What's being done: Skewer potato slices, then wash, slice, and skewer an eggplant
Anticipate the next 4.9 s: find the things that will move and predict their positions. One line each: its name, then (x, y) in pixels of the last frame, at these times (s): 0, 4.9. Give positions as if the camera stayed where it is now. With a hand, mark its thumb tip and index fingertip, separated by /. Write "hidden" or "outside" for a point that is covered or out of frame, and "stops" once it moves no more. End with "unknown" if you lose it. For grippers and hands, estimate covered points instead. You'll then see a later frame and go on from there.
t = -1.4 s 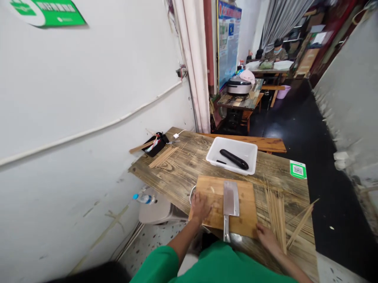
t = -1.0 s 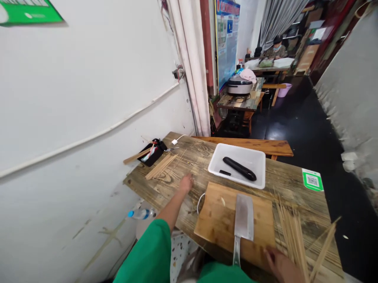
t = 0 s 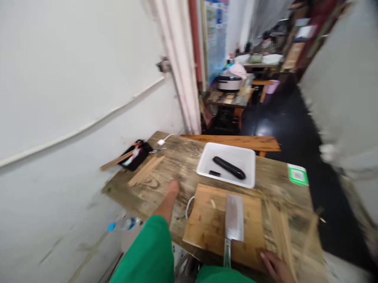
bunch of bamboo skewers: (146, 170) (158, 165)
left hand: (180, 184)/(178, 185) (160, 161)/(164, 164)

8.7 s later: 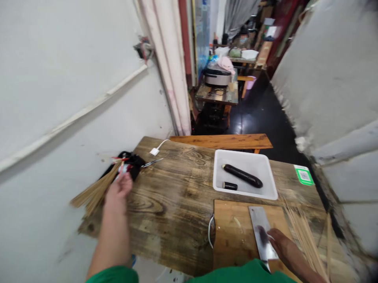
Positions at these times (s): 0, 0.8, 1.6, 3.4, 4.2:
steel cleaver: (262, 234) hidden (310, 264) (289, 250) (289, 250)
bunch of bamboo skewers: (302, 234) (302, 234) (302, 234) (317, 239) (319, 239)
left hand: (127, 176)/(127, 171) (215, 263)/(215, 260) (303, 281)/(302, 281) (313, 243)/(324, 250) (309, 245)/(308, 248)

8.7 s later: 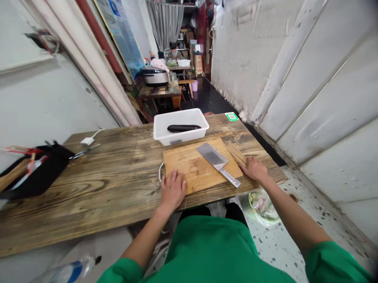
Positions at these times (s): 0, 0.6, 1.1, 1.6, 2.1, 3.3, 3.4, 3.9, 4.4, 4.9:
short eggplant piece: hidden hidden hidden hidden hidden hidden hidden hidden (177, 139) (182, 156)
steel cleaver: (214, 157) (214, 157) (214, 157) (214, 157) (214, 157) (214, 157) (214, 157) (211, 158) (216, 157) (222, 161)
bunch of bamboo skewers: (239, 156) (246, 163) stops
left hand: (184, 181)/(183, 173) (126, 200)/(137, 200) (156, 199)/(158, 196) (171, 197)/(173, 193) (230, 197)/(226, 200) (182, 134)/(182, 133) (183, 137)/(184, 136) (177, 137)/(175, 136) (177, 130)/(183, 131) (177, 154)/(182, 153)
right hand: (241, 164)/(248, 162) (215, 181)/(212, 175) (216, 179)/(208, 176) (209, 170)/(209, 173) (247, 187)/(249, 191) (223, 174)/(221, 167) (223, 174)/(221, 167) (225, 175)/(221, 168) (230, 173)/(226, 167) (232, 178)/(231, 175)

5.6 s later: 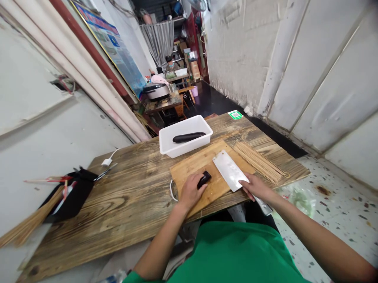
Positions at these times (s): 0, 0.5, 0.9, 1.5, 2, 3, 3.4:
short eggplant piece: (204, 179) (208, 180) (209, 180) (212, 183) (211, 181) stops
steel cleaver: (231, 172) (227, 170) (235, 171) (226, 179) stops
left hand: (206, 185)/(203, 176) (211, 185)/(211, 178) (211, 184)/(211, 176) (211, 193)/(217, 182) (207, 190)/(215, 181) (206, 187)/(216, 182) (206, 187)/(216, 182)
right hand: (239, 181)/(241, 182) (243, 180)/(244, 183) (244, 179)/(246, 185) (255, 195)/(252, 195) (264, 197)/(254, 196) (264, 195)/(253, 193) (262, 197)/(250, 193)

